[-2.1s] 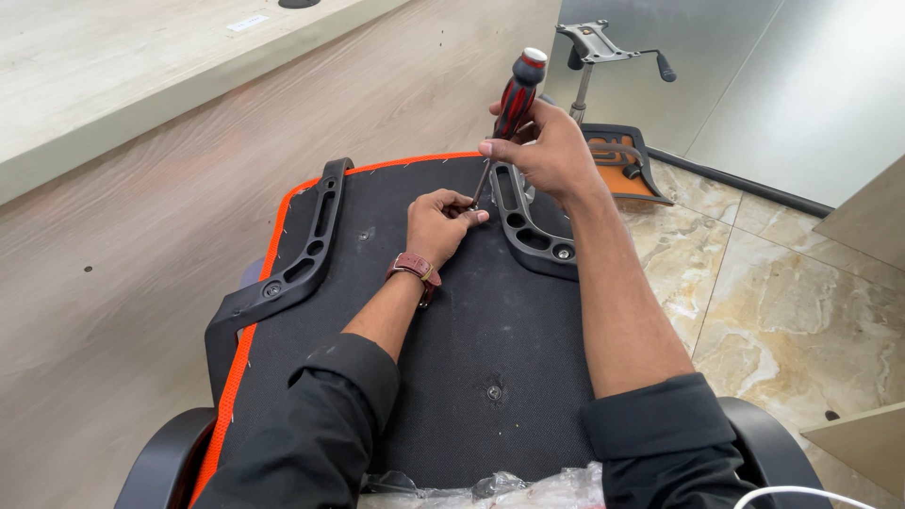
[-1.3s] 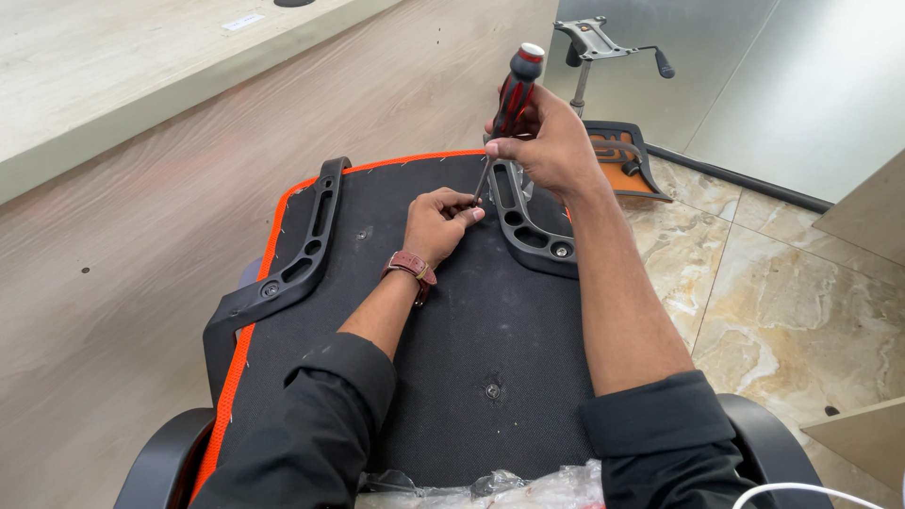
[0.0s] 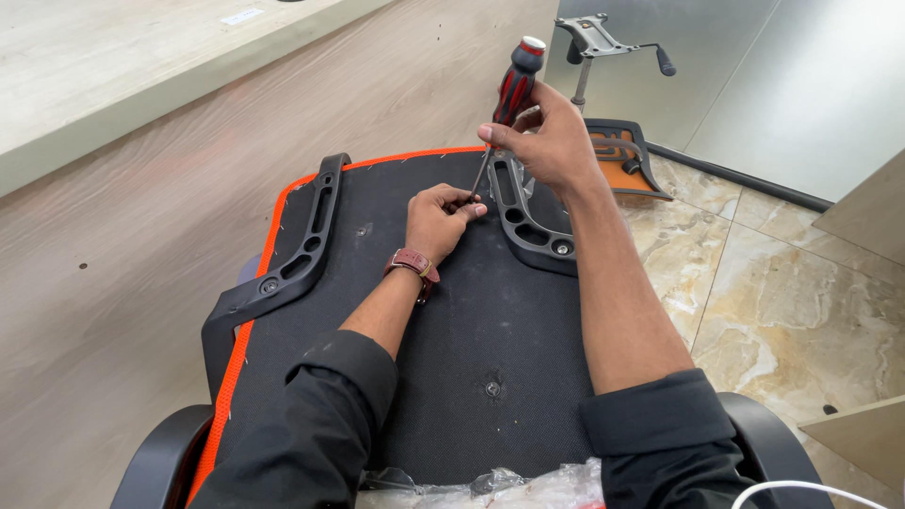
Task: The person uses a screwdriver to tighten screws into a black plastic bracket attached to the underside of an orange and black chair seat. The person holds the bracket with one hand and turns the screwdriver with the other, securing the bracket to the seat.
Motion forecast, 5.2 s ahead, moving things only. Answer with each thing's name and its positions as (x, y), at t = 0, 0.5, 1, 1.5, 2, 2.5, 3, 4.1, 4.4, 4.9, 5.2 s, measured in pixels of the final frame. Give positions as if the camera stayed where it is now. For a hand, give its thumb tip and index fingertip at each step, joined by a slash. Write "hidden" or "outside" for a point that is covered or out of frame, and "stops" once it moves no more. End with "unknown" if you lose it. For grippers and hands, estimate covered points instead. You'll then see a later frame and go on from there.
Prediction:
right hand: (481, 136)/(502, 104) (488, 149)/(495, 93) (495, 132)/(511, 93) (495, 133)/(512, 94) (495, 130)/(514, 89) (485, 126)/(516, 89) (476, 133)/(506, 84) (484, 137)/(494, 90) (465, 135)/(492, 116) (468, 140)/(490, 106) (482, 138)/(489, 92)

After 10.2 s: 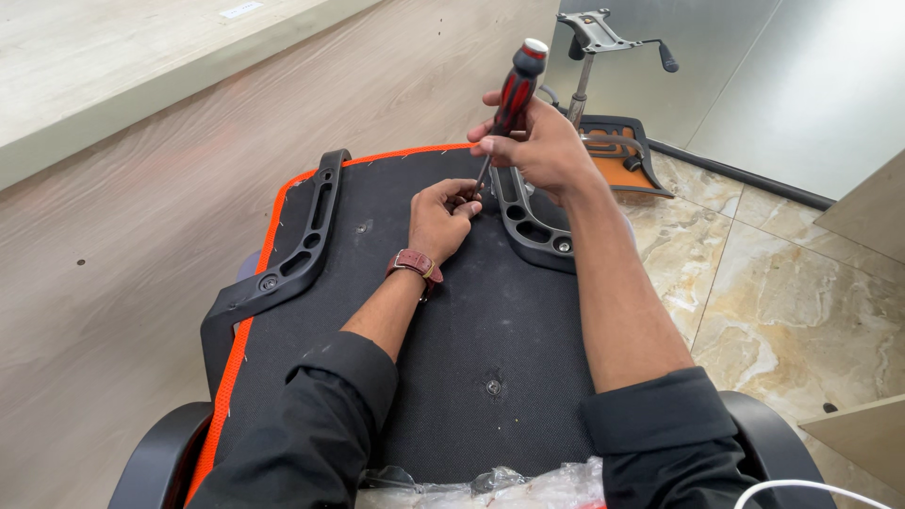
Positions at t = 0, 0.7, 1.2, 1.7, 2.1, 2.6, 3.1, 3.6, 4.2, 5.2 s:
right hand: (486, 142)/(490, 101) (468, 143)/(490, 115) (475, 138)/(492, 102) (476, 136)/(494, 106) (486, 140)/(494, 95) (484, 138)/(493, 103) (485, 146)/(492, 111) (487, 148)/(487, 108) (485, 145)/(486, 110) (477, 136)/(492, 105)

